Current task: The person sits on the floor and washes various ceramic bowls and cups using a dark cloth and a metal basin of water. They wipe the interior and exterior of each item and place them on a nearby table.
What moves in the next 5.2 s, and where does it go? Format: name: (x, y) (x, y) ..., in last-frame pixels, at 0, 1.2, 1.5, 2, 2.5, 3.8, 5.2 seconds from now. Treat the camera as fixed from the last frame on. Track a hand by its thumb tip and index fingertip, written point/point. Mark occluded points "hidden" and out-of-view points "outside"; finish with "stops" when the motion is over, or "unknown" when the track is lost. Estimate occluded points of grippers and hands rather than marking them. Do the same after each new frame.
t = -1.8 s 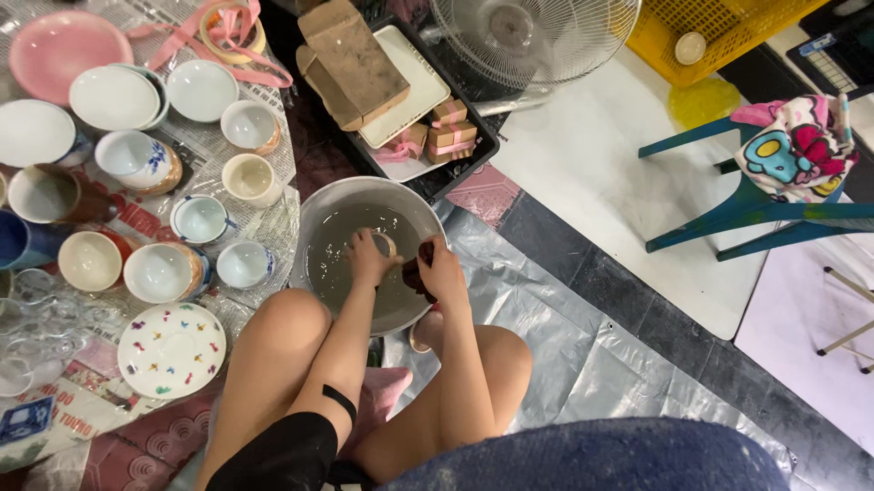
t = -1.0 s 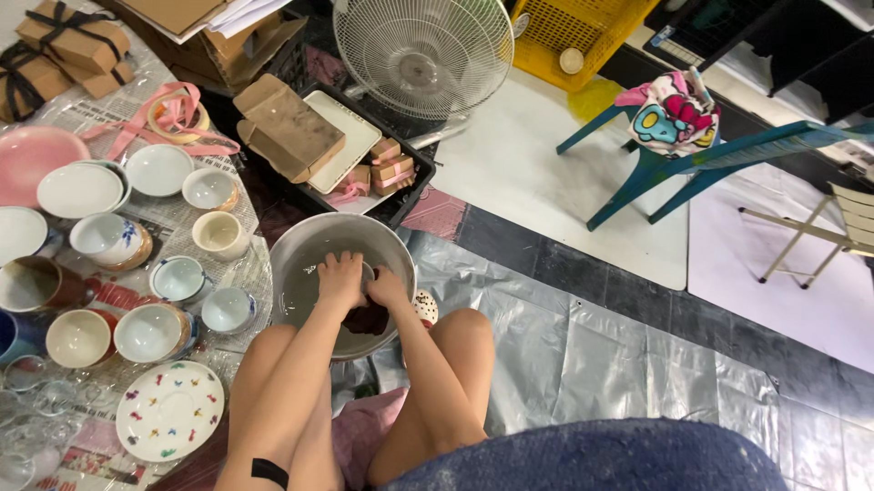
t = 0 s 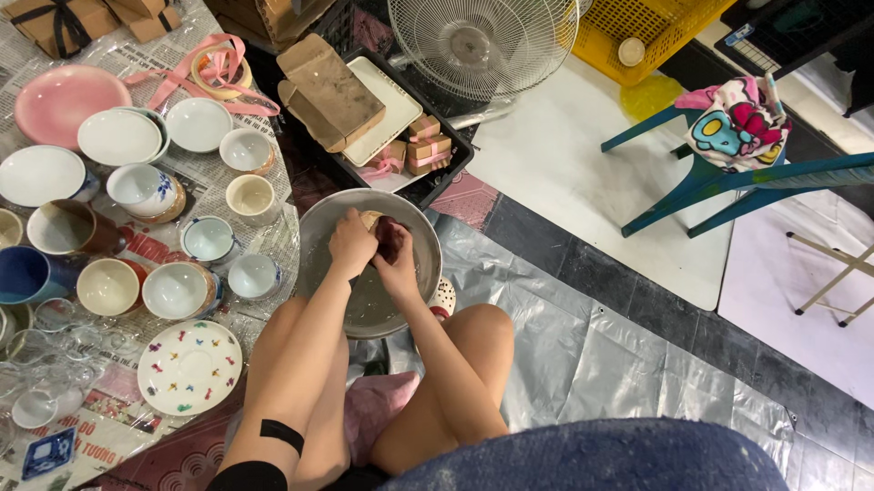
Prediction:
dark maroon cloth: (388, 239) (402, 259) (403, 257) (403, 267) (402, 242) (413, 234) (399, 279)
tan ceramic cup with white interior: (371, 225) (377, 228) (390, 235) (385, 220) (386, 249) (398, 242) (400, 236)
left hand: (374, 226)/(356, 215) (365, 229)/(368, 202) (383, 237)/(397, 219) (369, 226)/(375, 203) (380, 235)/(385, 224) (379, 241)/(387, 216) (390, 229)/(384, 217)
right hand: (371, 253)/(388, 224) (404, 230)/(414, 229) (398, 242)/(407, 229) (415, 236)/(415, 232) (403, 237)/(404, 224) (408, 247)/(414, 216) (414, 235)/(418, 232)

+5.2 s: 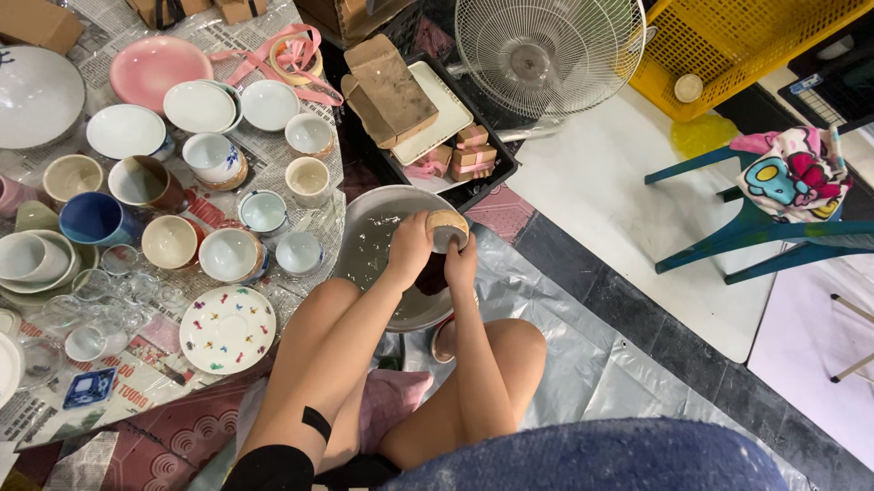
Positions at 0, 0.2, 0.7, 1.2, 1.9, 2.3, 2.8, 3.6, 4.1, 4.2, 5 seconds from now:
dark maroon cloth: (433, 276) (433, 277) (418, 262) (410, 252) (408, 245) (408, 238) (406, 242) (413, 253) (420, 262) (420, 261) (457, 269)
tan ceramic cup with white interior: (447, 230) (443, 230) (398, 191) (299, 120) (304, 128) (295, 130) stops
left hand: (433, 225)/(428, 212) (430, 235)/(419, 222) (390, 200)/(395, 222) (287, 127)/(299, 148) (289, 135)/(276, 149) (331, 158)/(293, 105) (320, 160)/(276, 108) (253, 144)/(220, 118) (247, 179)/(192, 139) (239, 173)/(182, 126) (424, 256)/(411, 218)
right hand: (453, 234)/(457, 232) (453, 235)/(459, 225) (444, 225)/(444, 215) (417, 227)/(430, 217) (413, 225)/(424, 213) (409, 226)/(419, 214) (408, 230)/(418, 217) (419, 229)/(438, 222) (425, 244)/(443, 236) (426, 243)/(444, 235) (470, 250)/(482, 242)

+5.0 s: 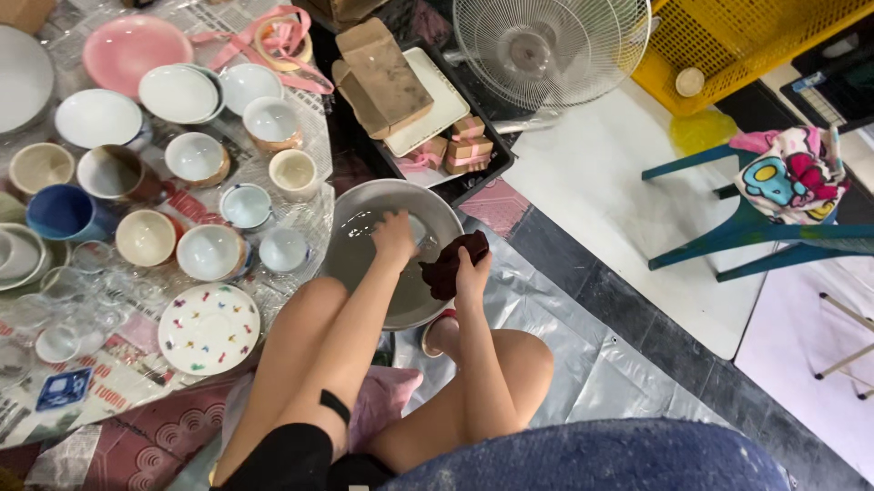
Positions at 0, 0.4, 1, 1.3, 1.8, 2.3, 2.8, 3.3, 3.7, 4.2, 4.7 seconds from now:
dark maroon cloth: (448, 267) (455, 253) (454, 243) (450, 239) (427, 264) (427, 284) (427, 266) (443, 248) (445, 249) (417, 271) (424, 266)
blue and white patterned cup: hidden hidden (410, 234) (410, 210) (410, 241) (425, 250) (423, 228) (417, 218) (431, 234) (429, 242) (438, 231)
left hand: (414, 253)/(403, 214) (375, 259)/(360, 250) (428, 247)/(401, 221) (427, 225)/(403, 192) (402, 270)/(409, 219) (410, 278)/(432, 236) (424, 243)/(421, 211) (433, 238)/(413, 202) (441, 261)/(437, 203) (435, 268)/(440, 222) (450, 242)/(440, 213)
right hand: (462, 248)/(475, 240) (467, 242)/(480, 238) (463, 237)/(482, 227) (462, 234)/(478, 224) (440, 247)/(448, 235) (417, 261)/(415, 261) (421, 241)/(415, 235) (463, 226)/(449, 219) (450, 224)/(429, 221) (442, 234)/(425, 233) (470, 224)/(442, 218)

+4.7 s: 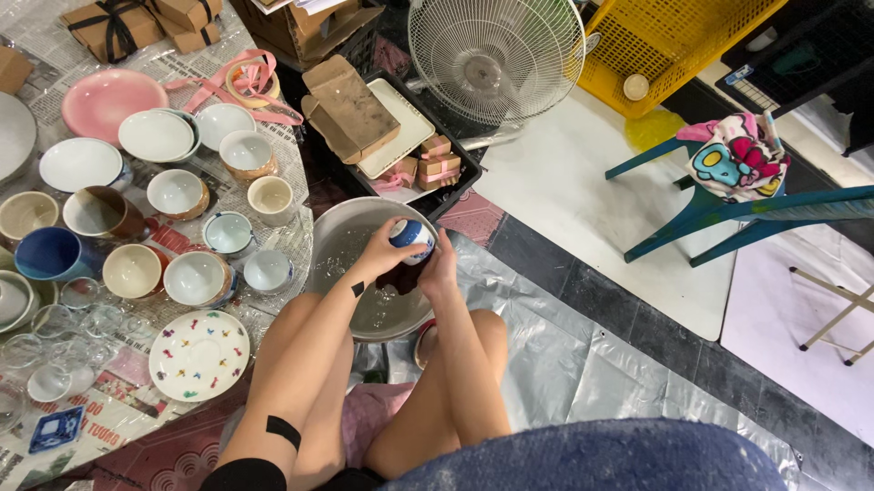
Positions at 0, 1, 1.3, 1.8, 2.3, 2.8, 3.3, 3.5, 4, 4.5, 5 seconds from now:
dark maroon cloth: (403, 276) (380, 275) (391, 278) (408, 268) (411, 266) (406, 258) (388, 292) (405, 268) (398, 293) (404, 285) (405, 274)
blue and white patterned cup: (412, 240) (384, 238) (389, 235) (396, 234) (397, 238) (393, 245) (391, 252) (388, 234) (415, 252) (408, 249) (385, 261)
left hand: (423, 249)/(411, 223) (397, 233)/(377, 224) (399, 233)/(390, 218) (389, 214)/(396, 216) (394, 220)/(401, 223) (392, 220)/(398, 234) (403, 242)/(388, 234) (393, 218)/(389, 221) (424, 269)/(416, 228) (417, 271)/(403, 233) (396, 281)/(379, 254)
right hand: (442, 230)/(415, 228) (371, 265)/(376, 258) (400, 245)/(396, 234) (412, 233)/(413, 224) (415, 244)/(420, 230) (402, 252)/(405, 233) (381, 276)/(388, 263) (420, 243)/(419, 237) (432, 236)/(405, 240) (429, 239)/(411, 243) (417, 237)/(419, 243)

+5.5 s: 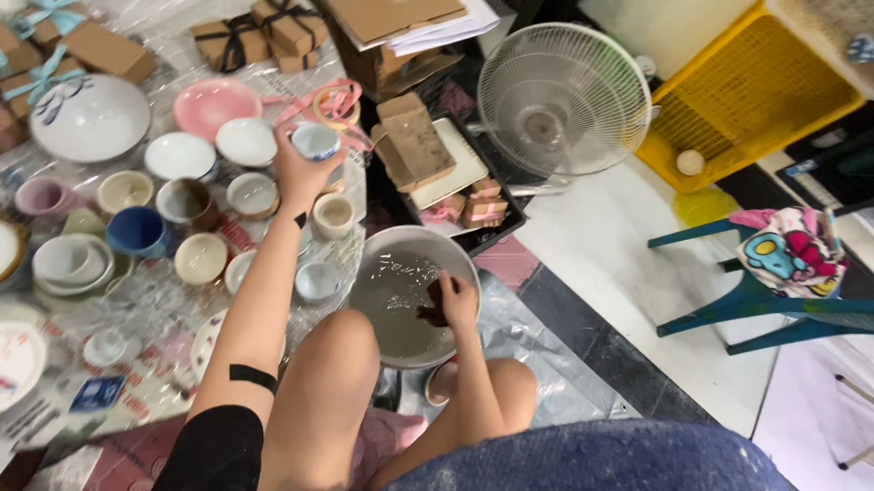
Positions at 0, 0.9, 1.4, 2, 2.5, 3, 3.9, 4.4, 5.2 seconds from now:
dark maroon cloth: (434, 303) (432, 304) (434, 303) (454, 287) (471, 288) (476, 281) (447, 290) (440, 299) (432, 305)
blue and white patterned cup: (315, 143) (326, 159) stops
tan ceramic cup with white interior: (253, 195) (253, 195) (262, 205) (409, 216) (422, 271) (426, 289) (432, 285) (436, 281) (426, 285)
left hand: (342, 154)/(296, 130) (279, 208)/(268, 178) (253, 200)/(256, 166) (382, 247)/(374, 184) (406, 290)/(394, 283) (426, 314)/(405, 287) (420, 303)/(422, 253) (428, 305)/(435, 252) (428, 306)/(427, 252)
right hand: (443, 273)/(447, 278) (433, 279)/(438, 281) (434, 277)/(438, 282) (492, 265)/(476, 266) (498, 269)/(487, 269) (499, 263)/(489, 263) (447, 286)/(452, 270) (440, 284)/(440, 267) (452, 268)/(439, 265)

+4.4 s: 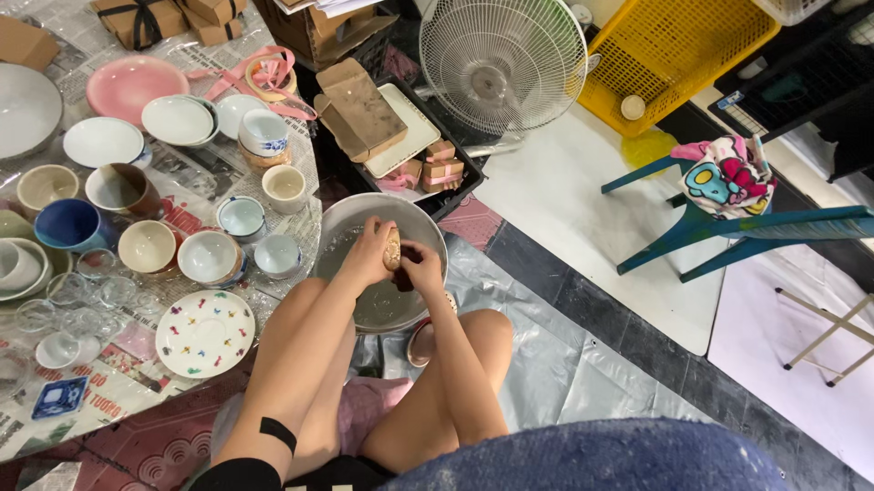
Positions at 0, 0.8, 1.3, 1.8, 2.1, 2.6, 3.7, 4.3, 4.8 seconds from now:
tan ceramic cup with white interior: (391, 248) (387, 253) (399, 254) (413, 248) (414, 251) (412, 251) (392, 246) (216, 184) (207, 187)
left hand: (392, 278)/(392, 225) (392, 280)/(384, 226) (407, 278)/(397, 229) (416, 240)/(408, 242) (414, 243)/(411, 237) (419, 255)/(405, 230) (401, 268)/(400, 223) (242, 205)/(197, 159) (251, 213)/(233, 188)
right hand: (402, 257)/(401, 240) (412, 240)/(399, 239) (410, 236)/(402, 241) (438, 233)/(421, 232) (434, 231)/(409, 235) (426, 232)/(418, 236) (433, 237)/(429, 238) (420, 241)/(419, 243) (420, 242)/(420, 245)

